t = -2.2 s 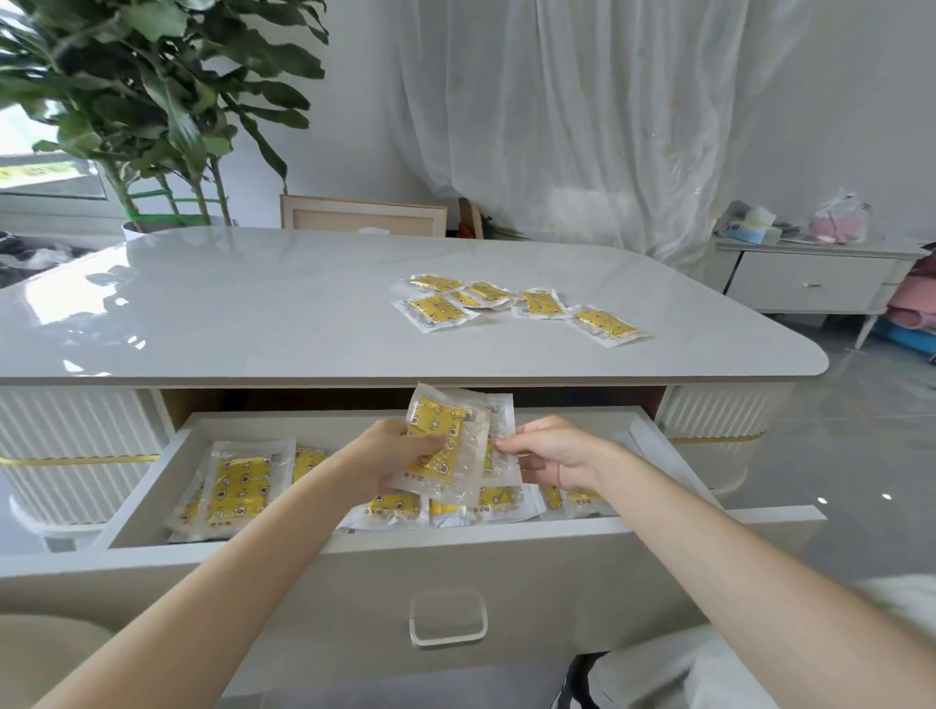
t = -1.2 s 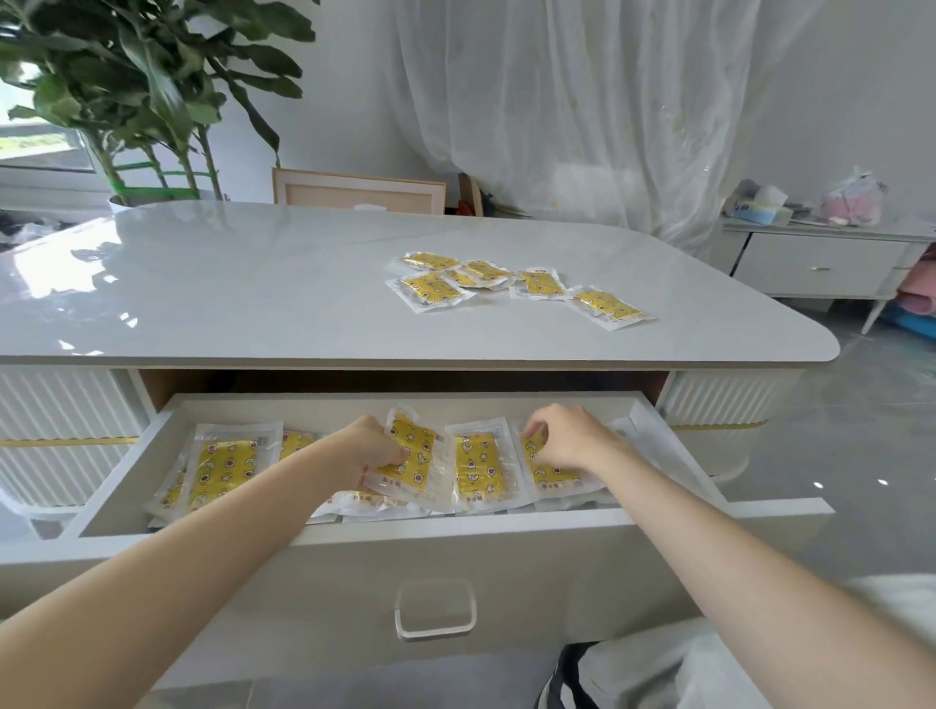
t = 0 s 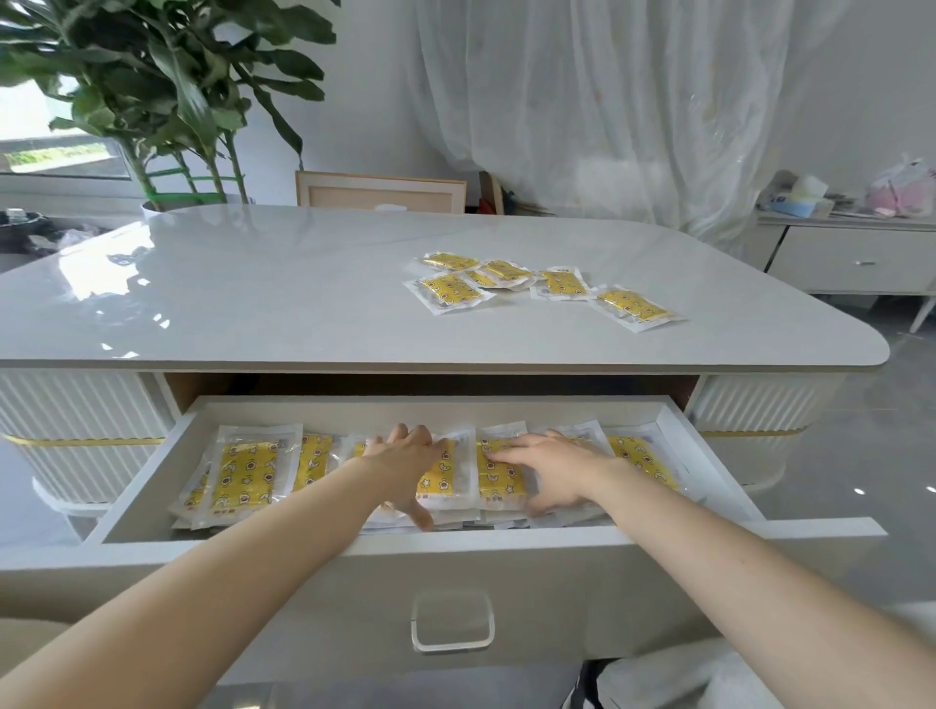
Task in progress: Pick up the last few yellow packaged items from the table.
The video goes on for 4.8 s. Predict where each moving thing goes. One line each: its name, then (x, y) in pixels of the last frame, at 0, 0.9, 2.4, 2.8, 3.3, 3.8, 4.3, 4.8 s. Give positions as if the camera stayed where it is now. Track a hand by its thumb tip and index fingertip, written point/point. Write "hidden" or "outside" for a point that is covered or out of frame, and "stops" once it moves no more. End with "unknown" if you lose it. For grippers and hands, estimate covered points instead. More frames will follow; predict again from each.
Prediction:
yellow patterned packet: (450, 291) (450, 291) (460, 292) (456, 289) (449, 293) (428, 303) (366, 354) (298, 483)
yellow patterned packet: (633, 306) hidden (604, 246) (554, 279) (556, 285) (538, 311) (468, 340) (439, 437)
yellow patterned packet: (563, 282) (563, 282) (563, 282) (563, 282) (546, 294) (527, 320) (455, 365) (416, 463)
left hand: (432, 526)/(445, 441) (455, 299)/(453, 266) (443, 284)/(445, 273) (475, 284)/(443, 260) (471, 303)/(440, 261) (421, 311)/(415, 280) (335, 349)/(350, 319) (285, 447)/(317, 447)
right hand: (522, 509)/(485, 447) (593, 309)/(581, 287) (602, 239)/(659, 189) (542, 274)/(577, 269) (534, 293)/(570, 269) (514, 321)/(535, 312) (432, 353)/(454, 331) (416, 454)/(424, 443)

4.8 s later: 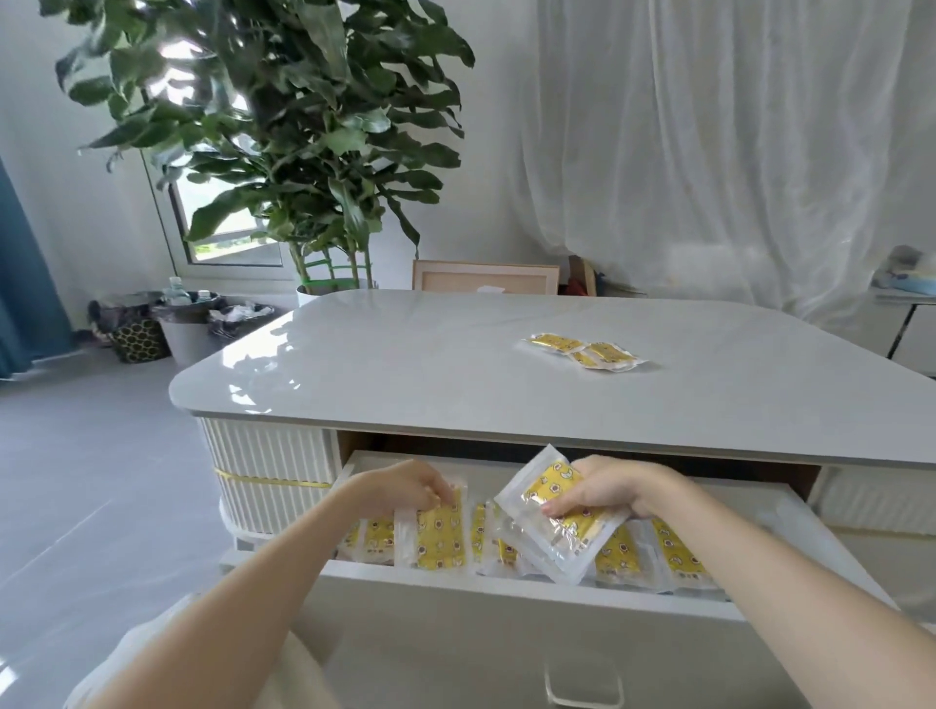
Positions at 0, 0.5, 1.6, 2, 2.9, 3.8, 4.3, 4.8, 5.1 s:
yellow patterned packet: (440, 532) (458, 528) (454, 535) (457, 523) stops
yellow patterned packet: (565, 503) (577, 517) (601, 521) (630, 524) (661, 545) stops
yellow patterned packet: (546, 525) (559, 536) (551, 533) (569, 532) (585, 537) stops
yellow patterned packet: (556, 342) (556, 342) (556, 342) (556, 342) (556, 342) (556, 342) (556, 342) (556, 345) (540, 361)
yellow patterned packet: (588, 360) (588, 360) (588, 360) (588, 360) (588, 360) (588, 360) (588, 360) (588, 363) (583, 379)
left hand: (431, 499)/(453, 502) (453, 495)/(469, 497) (490, 568)/(502, 496) (553, 559)/(556, 515) (589, 576)/(600, 515) (569, 397)/(569, 371) (560, 362)/(546, 328) (551, 351)/(561, 347) (533, 370)/(545, 362)
right hand: (544, 516)/(548, 507) (550, 522)/(560, 511) (572, 524)/(600, 510) (635, 513)/(645, 507) (669, 585)/(642, 521) (645, 397)/(636, 380) (575, 365)/(588, 342) (585, 369)/(583, 354) (581, 388)/(576, 372)

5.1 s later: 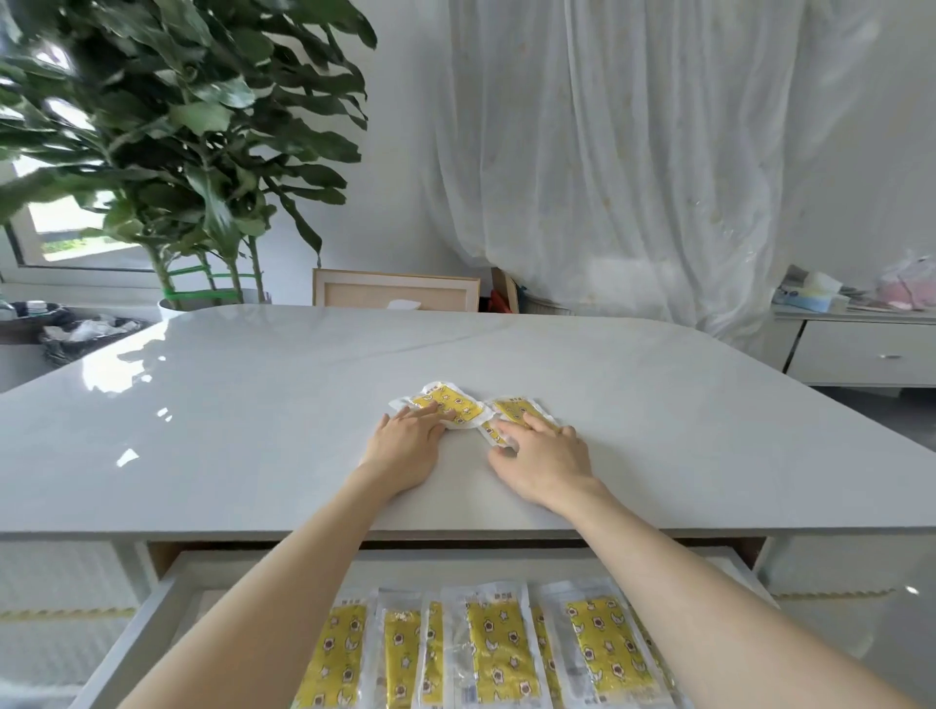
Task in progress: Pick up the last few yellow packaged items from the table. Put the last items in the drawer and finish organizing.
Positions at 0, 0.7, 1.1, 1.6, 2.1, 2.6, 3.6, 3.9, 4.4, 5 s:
yellow patterned packet: (449, 405) (360, 482) (349, 490) (351, 486) (344, 490) (318, 508) (266, 647) (259, 636) (242, 641) (239, 637)
yellow patterned packet: (519, 414) (451, 482) (455, 483) (457, 488) (453, 482) (466, 488) (474, 605) (468, 609) (447, 609) (432, 620)
yellow patterned packet: (500, 431) (425, 531) (409, 528) (398, 547) (377, 559) (343, 613) outside outside outside outside
left hand: (438, 421)/(454, 407) (320, 522)/(362, 494) (313, 484)/(328, 461) (353, 504)/(312, 459) (334, 504)/(309, 472) (315, 521)/(270, 473) (214, 670)/(241, 623) (212, 669)/(202, 621) outside/(307, 617) outside/(324, 601)
right hand: (497, 447)/(492, 421) (436, 487)/(426, 493) (418, 499)/(469, 442) (403, 517)/(471, 452) (400, 516)/(473, 437) (403, 525)/(468, 484) (433, 665)/(444, 632) (432, 643)/(437, 639) (411, 654)/(429, 613) (425, 607)/(433, 613)

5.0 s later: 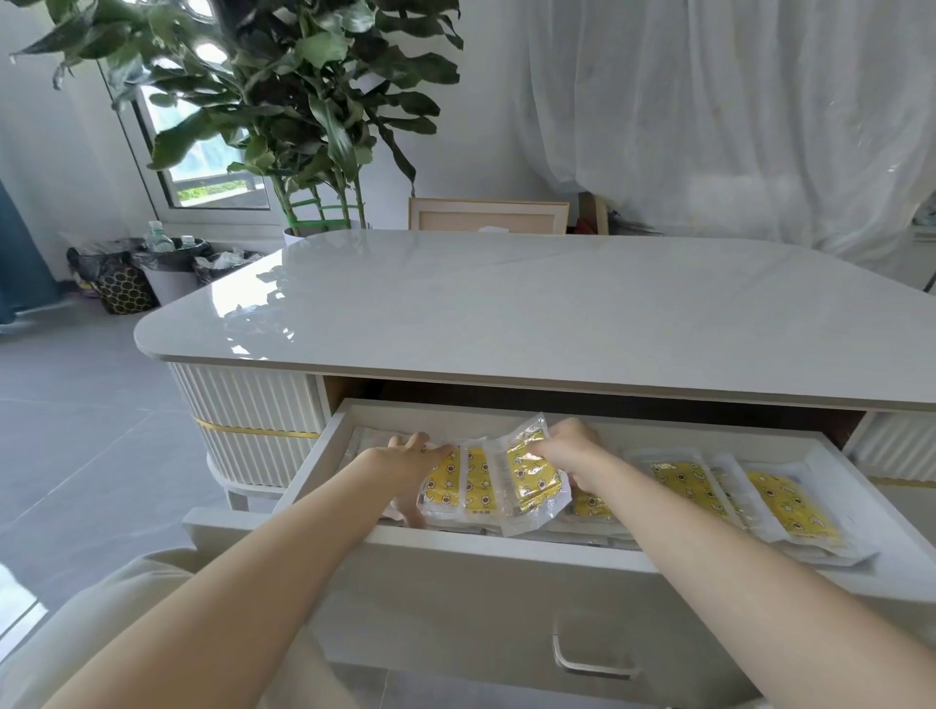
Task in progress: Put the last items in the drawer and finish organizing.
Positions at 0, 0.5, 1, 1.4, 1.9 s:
yellow patterned packet: (443, 478) (500, 488) (509, 485) stops
yellow patterned packet: (532, 469) (605, 468) (651, 487) stops
left hand: (419, 529)/(452, 439) (495, 528)/(519, 444) (498, 529)/(536, 451) (505, 526)/(540, 451) (523, 506)/(536, 444)
right hand: (531, 451)/(536, 458) (597, 452)/(613, 447) (669, 470)/(668, 437) (661, 545)/(610, 462) (645, 540)/(608, 456)

